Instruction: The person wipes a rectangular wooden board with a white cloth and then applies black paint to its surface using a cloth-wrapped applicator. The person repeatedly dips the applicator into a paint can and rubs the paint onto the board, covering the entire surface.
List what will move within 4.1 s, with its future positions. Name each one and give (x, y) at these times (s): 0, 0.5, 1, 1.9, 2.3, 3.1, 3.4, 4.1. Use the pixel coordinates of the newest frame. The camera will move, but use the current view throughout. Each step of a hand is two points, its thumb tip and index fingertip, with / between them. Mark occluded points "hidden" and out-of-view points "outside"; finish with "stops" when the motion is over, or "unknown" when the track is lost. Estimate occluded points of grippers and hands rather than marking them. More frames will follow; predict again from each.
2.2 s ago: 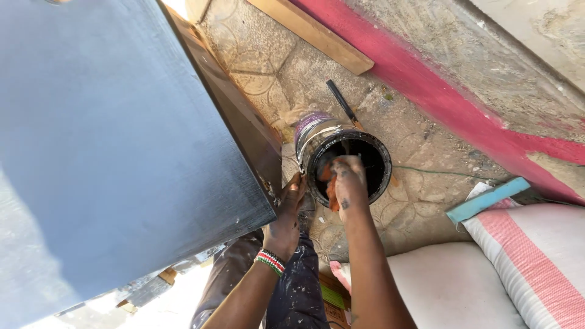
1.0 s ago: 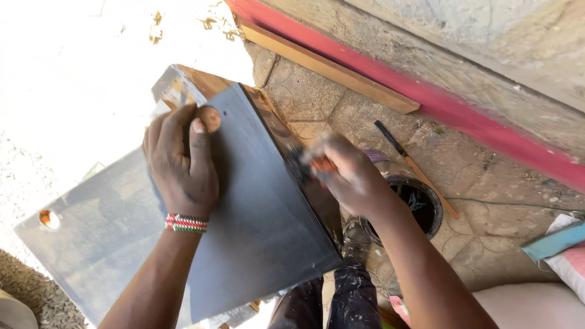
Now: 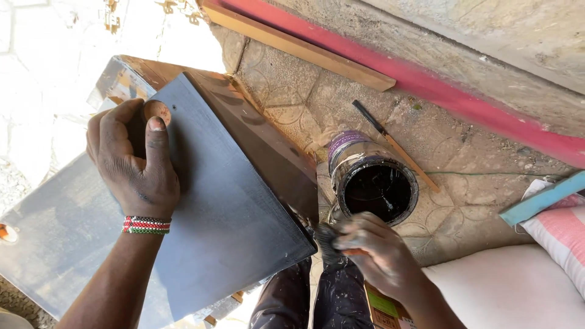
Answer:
black rectangular wooden board: (151, 219) (161, 229) (160, 222) (151, 223) (156, 229) (157, 240) (160, 233) (163, 204)
orange cloth-wrapped paint applicator: (336, 243) (187, 41) (267, 196) (269, 146) (218, 23) (278, 154) (230, 101) (347, 225)
left hand: (152, 122)/(140, 106) (132, 121)/(135, 97) (125, 122)/(138, 103) (152, 117)/(143, 99) (157, 103)/(165, 109) (150, 111)/(165, 124) (152, 106)/(166, 119) (167, 81)/(166, 104)
right hand: (348, 245)/(340, 243) (204, 50)/(185, 39) (274, 189)/(276, 198) (302, 136)/(274, 143) (217, 23)/(215, 9) (270, 108)/(257, 135) (214, 66)/(208, 78) (340, 205)/(323, 206)

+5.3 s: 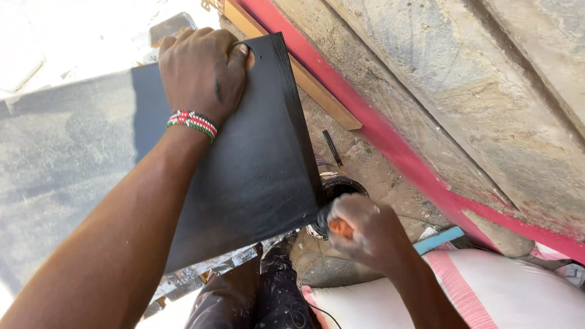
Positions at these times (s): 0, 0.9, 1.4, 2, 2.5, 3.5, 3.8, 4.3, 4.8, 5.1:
black rectangular wooden board: (151, 169) (153, 169) (177, 164) (72, 149) (74, 178) (226, 208) stops
orange cloth-wrapped paint applicator: (331, 222) (268, 253) (261, 276) (340, 278) (328, 270) (334, 201) (333, 198) (333, 209) (333, 206) (331, 214)
left hand: (238, 44)/(229, 63) (227, 51)/(179, 66) outside/(142, 24) outside/(2, 240) (47, 286)/(90, 267) (306, 268)/(317, 257) (305, 260)/(312, 254) (306, 234)/(304, 228) (306, 234)/(310, 230) (305, 233)/(312, 223)
right hand: (334, 221)/(336, 224) (275, 246)/(276, 234) (272, 273)/(279, 246) (359, 286)/(364, 250) (344, 270)/(344, 236) (338, 199)/(336, 194) (334, 193)/(333, 189) (335, 198)/(335, 193) (334, 197)/(335, 196) (334, 209)/(332, 201)

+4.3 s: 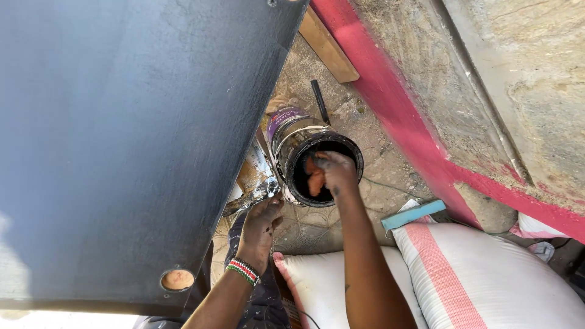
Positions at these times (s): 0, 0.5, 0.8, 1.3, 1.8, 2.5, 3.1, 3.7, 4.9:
black rectangular wooden board: (101, 128) (101, 128) (101, 128) (101, 128) (101, 128) (101, 128) (101, 128) (101, 128) (86, 83)
orange cloth-wrapped paint applicator: (314, 174) (313, 171) (310, 180) (322, 191) (312, 206) (321, 187) (311, 190) (286, 252) (200, 314)
left hand: (279, 202)/(277, 195) (278, 202)/(284, 197) (277, 200)/(287, 189) (272, 205)/(286, 192) (268, 205)/(284, 194) (263, 202)/(280, 192) (265, 190)/(280, 183) (228, 233)/(225, 232) (208, 110)/(154, 6)
right hand: (316, 161)/(317, 156) (316, 160)/(317, 159) (315, 173)/(313, 165) (331, 187)/(330, 180) (319, 198)/(313, 192) (322, 190)/(322, 181) (307, 195)/(307, 188) (305, 250)/(294, 227) (198, 319)/(195, 294)

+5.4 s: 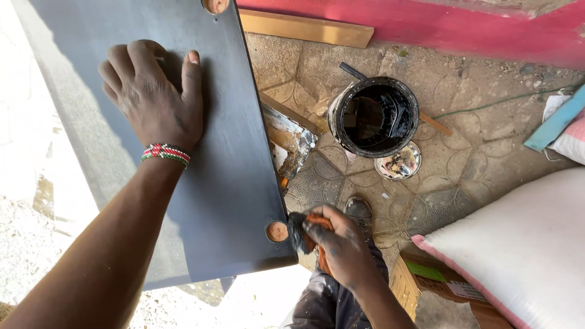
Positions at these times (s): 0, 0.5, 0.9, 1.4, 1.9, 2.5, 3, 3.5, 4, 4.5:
black rectangular wooden board: (160, 119) (176, 144) (191, 167) (183, 169) (189, 173) (192, 161) (180, 141) (177, 128) (197, 132) (215, 153)
orange cloth-wrapped paint applicator: (306, 233) (291, 146) outside (294, 164) (272, 79) (268, 16) (290, 172) (323, 269) (280, 157) outside
left hand: (195, 54)/(165, 61) (199, 52)/(164, 41) (217, 66)/(170, 44) (205, 56)/(171, 44) (208, 64)/(168, 48) (218, 63)/(172, 46) (202, 55)/(170, 50) (203, 52)/(172, 52) (200, 51)/(168, 47) (213, 58)/(173, 45)
right hand: (307, 225)/(302, 228) (292, 128)/(287, 125) outside (287, 152)/(294, 160) (286, 80)/(277, 74) outside (292, 162)/(287, 160) (326, 274)/(321, 266) (283, 162)/(282, 160) outside

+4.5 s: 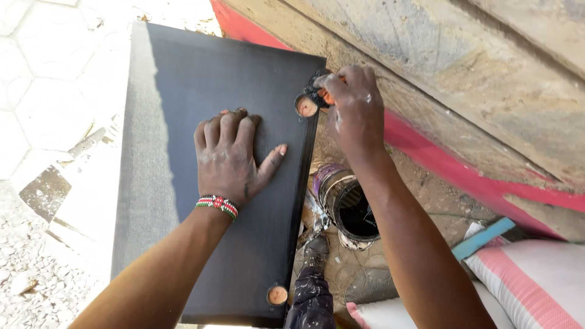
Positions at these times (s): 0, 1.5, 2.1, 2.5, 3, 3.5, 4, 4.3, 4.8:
black rectangular wooden board: (215, 183) (221, 197) (269, 211) (262, 208) (263, 207) (257, 207) (260, 199) (259, 200) (265, 195)
orange cloth-wrapped paint applicator: (319, 93) (340, 162) (380, 192) (409, 166) (408, 140) (374, 141) (360, 181) (336, 230) (311, 300)
left hand: (286, 147)/(255, 120) (306, 114)/(282, 100) (354, 156)/(342, 138) (347, 155)/(339, 137) (318, 152)/(294, 130) (302, 175)/(266, 123) (306, 177)/(270, 125) (304, 177)/(270, 128) (287, 157)/(265, 144)
right hand: (337, 91)/(327, 89) (347, 164)/(330, 158) (385, 195)/(375, 197) (407, 170)/(413, 159) (417, 141)/(417, 125) (383, 141)/(380, 123) (363, 165)/(346, 155) (339, 214)/(326, 205) (314, 287)/(303, 274)

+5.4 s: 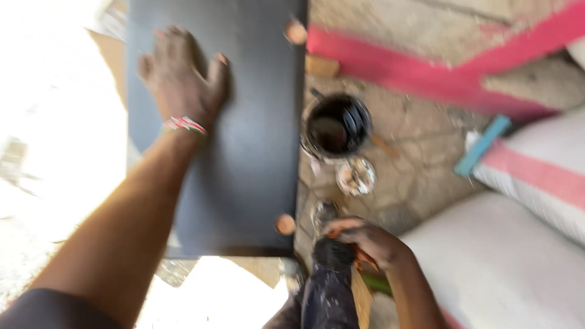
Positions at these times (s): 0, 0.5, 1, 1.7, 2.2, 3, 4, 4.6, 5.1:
black rectangular wooden board: (219, 110) (211, 123) (218, 112) (198, 90) (107, 86) (169, 64) stops
orange cloth-wrapped paint applicator: (336, 252) (293, 166) (283, 102) (261, 104) (395, 115) (337, 129) (342, 138) (343, 138) (340, 156)
left hand: (220, 57)/(183, 29) (191, 29)/(127, 32) outside/(144, 50) outside/(144, 14) (238, 7)/(214, 38) (322, 134)/(332, 135) (330, 184)/(324, 174) (333, 193)/(327, 184) (329, 193)/(331, 181)
right hand: (334, 237)/(322, 233) (299, 147)/(282, 144) (295, 82)/(281, 84) (276, 82)/(263, 85) (420, 100)/(411, 86) (340, 128)/(340, 123) (342, 131)/(338, 131) (339, 126)/(350, 124) (339, 144)/(337, 148)

